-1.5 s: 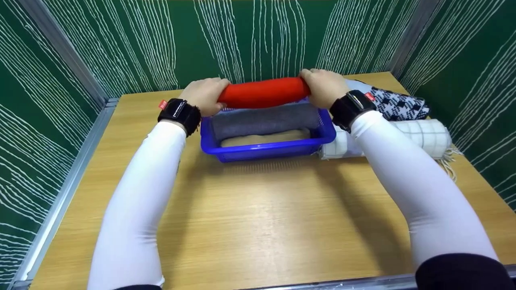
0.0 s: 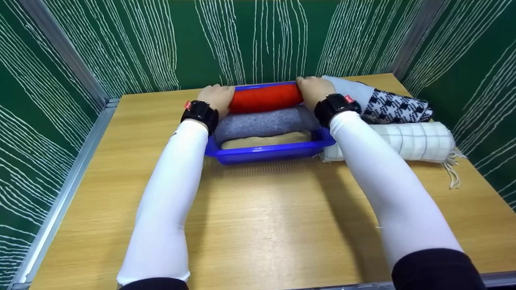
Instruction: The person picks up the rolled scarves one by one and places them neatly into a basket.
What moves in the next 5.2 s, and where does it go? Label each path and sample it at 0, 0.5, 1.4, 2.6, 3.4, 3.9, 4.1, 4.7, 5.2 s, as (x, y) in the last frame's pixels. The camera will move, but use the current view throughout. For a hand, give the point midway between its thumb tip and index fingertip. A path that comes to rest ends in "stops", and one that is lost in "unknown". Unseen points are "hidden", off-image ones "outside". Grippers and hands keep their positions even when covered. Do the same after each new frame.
left hand: (241, 99) (239, 103) (240, 98) (238, 112) (237, 113) (249, 103) (254, 98) (268, 101) (281, 107)
right hand: (314, 89) (313, 95) (306, 92) (303, 102) (305, 102) (306, 94) (307, 92) (311, 92) (320, 92)

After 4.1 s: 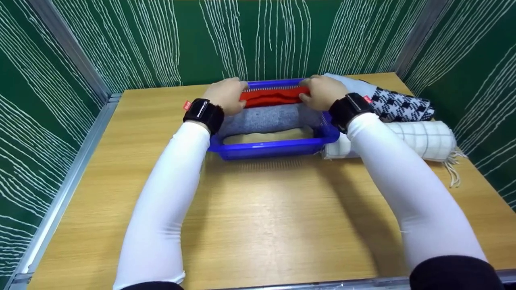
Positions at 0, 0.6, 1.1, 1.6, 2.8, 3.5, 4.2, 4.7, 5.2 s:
left hand: (256, 94) (270, 98) (284, 104) (293, 111) (311, 127) (319, 132) (326, 136) (334, 138) (344, 140)
right hand: (310, 89) (313, 90) (323, 90) (333, 93) (362, 108) (377, 123) (391, 134) (395, 137) (396, 140)

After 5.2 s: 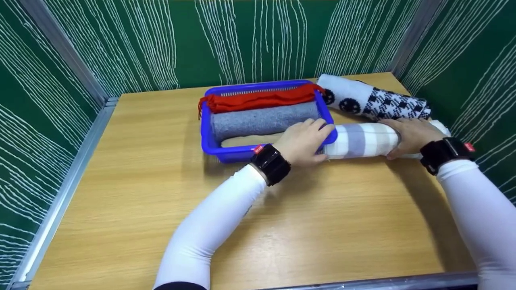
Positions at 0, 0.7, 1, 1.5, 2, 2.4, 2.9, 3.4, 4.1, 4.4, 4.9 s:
white plaid rolled scarf: (384, 139) (384, 142) (383, 142) (383, 144) (382, 145) (382, 148) (381, 153) (381, 151) stops
left hand: (341, 141) (357, 147) (364, 152) (369, 161) (374, 162) (371, 161) (374, 161) (370, 159) (366, 158) stops
right hand: (393, 140) (394, 143) (394, 143) (394, 145) (395, 146) (397, 147) (394, 151) (396, 149) (400, 150) (401, 150) (398, 146)

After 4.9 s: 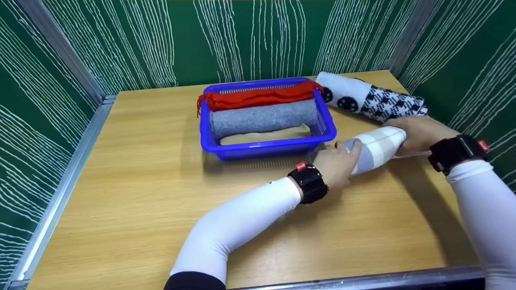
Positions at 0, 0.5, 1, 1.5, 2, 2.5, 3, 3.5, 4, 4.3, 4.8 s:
white plaid rolled scarf: (376, 147) (375, 142) (370, 134) (366, 127) (358, 122) (348, 117) (336, 113) (321, 110) (304, 104) (295, 101) (280, 90)
left hand: (363, 159) (363, 155) (357, 147) (352, 141) (344, 134) (332, 128) (321, 122) (304, 113) (289, 107) (278, 105) (263, 93)
right hand: (396, 144) (392, 136) (389, 129) (391, 122) (385, 118) (378, 114) (369, 111) (361, 105) (347, 99) (339, 97) (325, 86)

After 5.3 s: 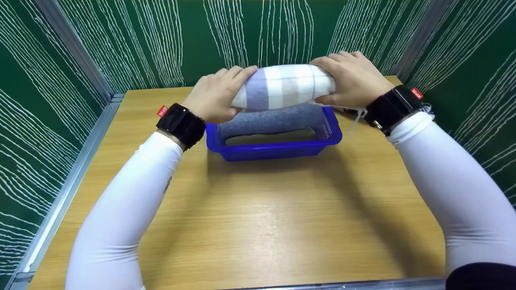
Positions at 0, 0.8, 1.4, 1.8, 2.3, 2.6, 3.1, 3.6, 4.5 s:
white plaid rolled scarf: (277, 86) (267, 73) (264, 77) (262, 83) (261, 89) (259, 92) (261, 95) stops
left hand: (259, 89) (246, 75) (243, 78) (243, 84) (243, 90) (243, 94) (244, 98) (238, 96) (237, 96)
right hand: (324, 84) (311, 69) (306, 74) (302, 80) (299, 84) (297, 87) (302, 91) (315, 88) (313, 90)

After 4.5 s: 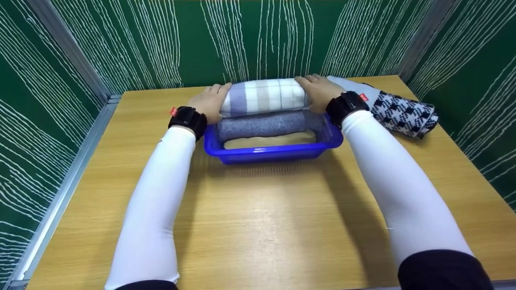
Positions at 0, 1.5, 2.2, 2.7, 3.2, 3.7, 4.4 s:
left hand: (235, 98) (256, 91) (271, 103) (279, 114) (286, 124) (293, 136) (301, 151)
right hand: (313, 91) (357, 76) (376, 79) (383, 90) (387, 95) (389, 101) (389, 104)

